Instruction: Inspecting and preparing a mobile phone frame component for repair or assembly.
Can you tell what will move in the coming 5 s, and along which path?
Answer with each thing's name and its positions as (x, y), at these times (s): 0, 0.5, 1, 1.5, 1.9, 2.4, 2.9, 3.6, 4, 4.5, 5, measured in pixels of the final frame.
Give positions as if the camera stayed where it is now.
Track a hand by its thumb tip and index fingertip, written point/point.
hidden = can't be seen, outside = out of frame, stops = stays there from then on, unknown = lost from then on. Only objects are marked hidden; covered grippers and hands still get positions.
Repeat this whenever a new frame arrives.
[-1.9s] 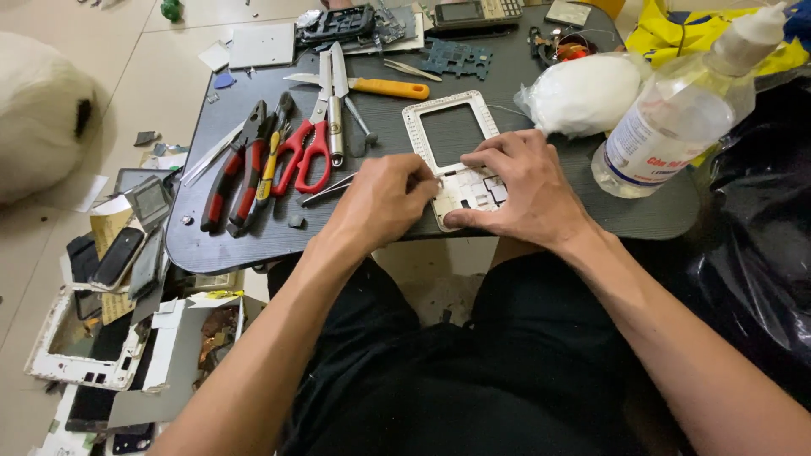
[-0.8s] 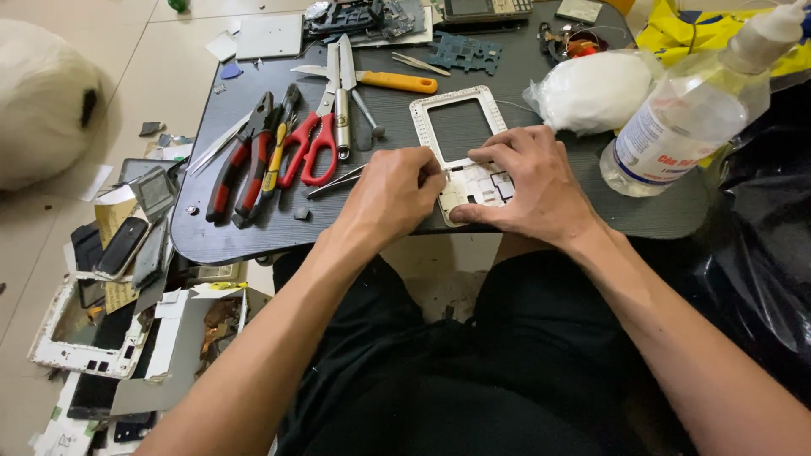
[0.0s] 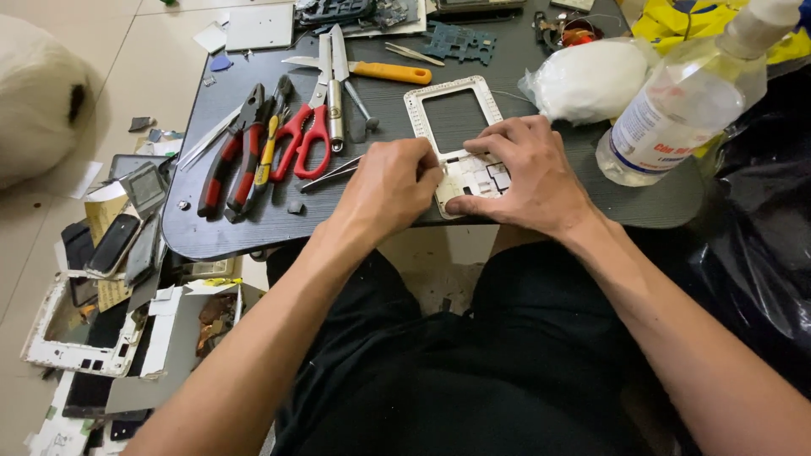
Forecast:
left hand: (436, 174)/(433, 175) (435, 171)/(434, 172) (437, 173)/(436, 179) (437, 174)/(434, 182) (443, 177)/(442, 185) (440, 175)/(439, 183) (444, 175)/(439, 182) (441, 157)/(441, 160) (443, 160)/(440, 163) (441, 167)/(440, 171) (442, 161)/(441, 164)

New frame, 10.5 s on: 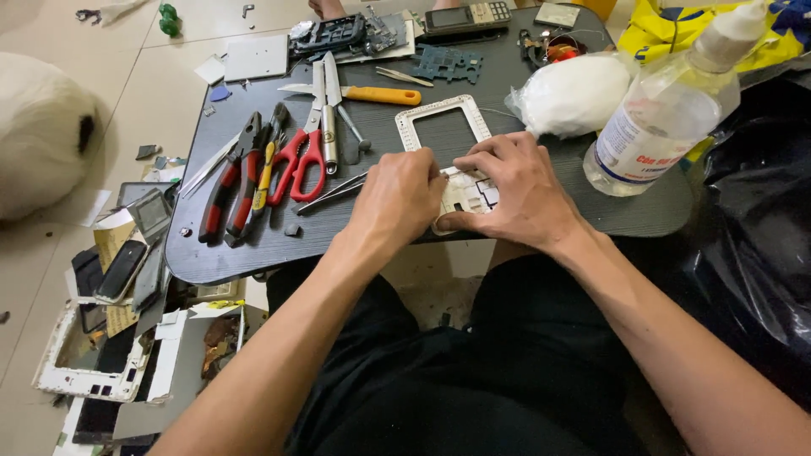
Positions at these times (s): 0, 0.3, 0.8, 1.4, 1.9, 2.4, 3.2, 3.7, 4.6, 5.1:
left hand: (438, 180)/(434, 181) (434, 180)/(428, 183) (430, 182)/(426, 185) (427, 189)/(424, 193) (424, 196)/(421, 199) (424, 203)/(423, 208) (404, 194)/(401, 200) (408, 195)/(404, 204) (411, 192)/(407, 201) (401, 185)/(399, 195)

